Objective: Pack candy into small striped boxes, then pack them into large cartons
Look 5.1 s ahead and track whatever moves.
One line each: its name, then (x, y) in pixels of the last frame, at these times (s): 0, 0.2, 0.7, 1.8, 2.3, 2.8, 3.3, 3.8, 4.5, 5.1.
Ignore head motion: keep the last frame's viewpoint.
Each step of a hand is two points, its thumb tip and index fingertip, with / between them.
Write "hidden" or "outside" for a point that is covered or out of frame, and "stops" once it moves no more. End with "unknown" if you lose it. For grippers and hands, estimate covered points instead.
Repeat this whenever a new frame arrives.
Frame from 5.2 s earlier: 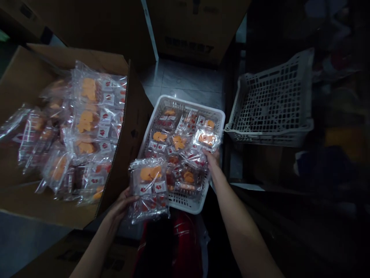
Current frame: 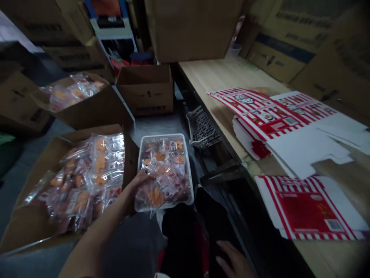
loose bunch of clear candy packets: (164, 184) (163, 183) (295, 275) outside outside stops
small red-and-white striped box: (306, 208) (306, 208) (306, 208) (306, 208) (310, 207) (289, 191) (294, 193) (296, 198) (323, 216) outside
left hand: (157, 176)/(153, 175) (148, 187)/(146, 182) outside/(246, 276) outside (337, 259)/(327, 211) (304, 223)/(301, 181) (303, 217)/(302, 180) (302, 232)/(304, 187) (333, 260)/(326, 193) outside
right hand: (219, 256)/(215, 243) (208, 262)/(207, 240) unknown

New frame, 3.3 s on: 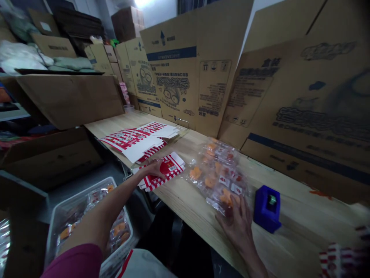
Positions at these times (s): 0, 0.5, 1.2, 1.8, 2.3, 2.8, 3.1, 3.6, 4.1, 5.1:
clear packet of orange candy: (230, 192) (242, 204) stops
small red-and-white striped box: (162, 171) (161, 173) (161, 173) (162, 170) (186, 192) (184, 223) (182, 231) (179, 244) (185, 253) outside
left hand: (164, 180)/(162, 162) (165, 188)/(162, 165) (166, 190)/(161, 162) (162, 185)/(165, 160) (183, 208)/(178, 175) (175, 202)/(180, 203) (175, 208)/(181, 206) (177, 208)/(181, 194) (181, 214)/(177, 192) (214, 234)/(211, 226)
right hand: (219, 211)/(231, 195) (182, 194)/(184, 185) unknown

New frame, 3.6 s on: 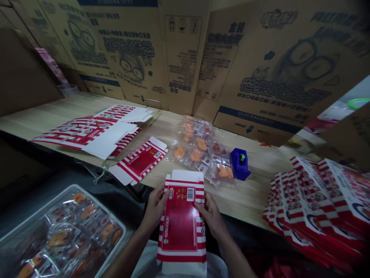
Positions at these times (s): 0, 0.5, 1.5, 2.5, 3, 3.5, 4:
small red-and-white striped box: (182, 220) (190, 225) (221, 245) (197, 233) (199, 232) (199, 221) (198, 218)
left hand: (172, 190)/(172, 177) (178, 194)/(168, 176) (210, 199)/(206, 194) (192, 192)/(190, 196) (195, 196)/(196, 197) (195, 190)/(192, 193) (194, 189)/(193, 186)
right hand: (196, 201)/(196, 194) (206, 191)/(208, 183) (237, 208)/(234, 198) (213, 197)/(214, 198) (217, 204)/(215, 205) unknown

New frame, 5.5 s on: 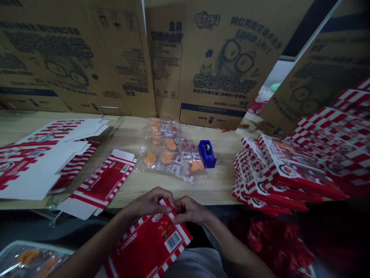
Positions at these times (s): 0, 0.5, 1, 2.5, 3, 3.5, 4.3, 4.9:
clear packet of orange candy: (194, 162) (188, 161) (181, 151) (206, 210) (201, 202) (202, 199) hidden hidden
small red-and-white striped box: (149, 246) (147, 203) (160, 197) (154, 199) (154, 199) (157, 202) (157, 203) (178, 221)
left hand: (174, 212)/(176, 211) (121, 184)/(117, 183) (135, 200)/(130, 194) (156, 213)/(163, 186) (156, 213)/(164, 186) (157, 217)/(166, 187) (159, 218)/(166, 189) (168, 209)/(158, 188)
right hand: (173, 224)/(177, 219) (184, 164)/(178, 167) (196, 138)/(192, 141) (198, 188)/(188, 181) (191, 192)/(181, 186) (184, 197)/(179, 189) (182, 209)/(178, 204) (189, 199)/(195, 192)

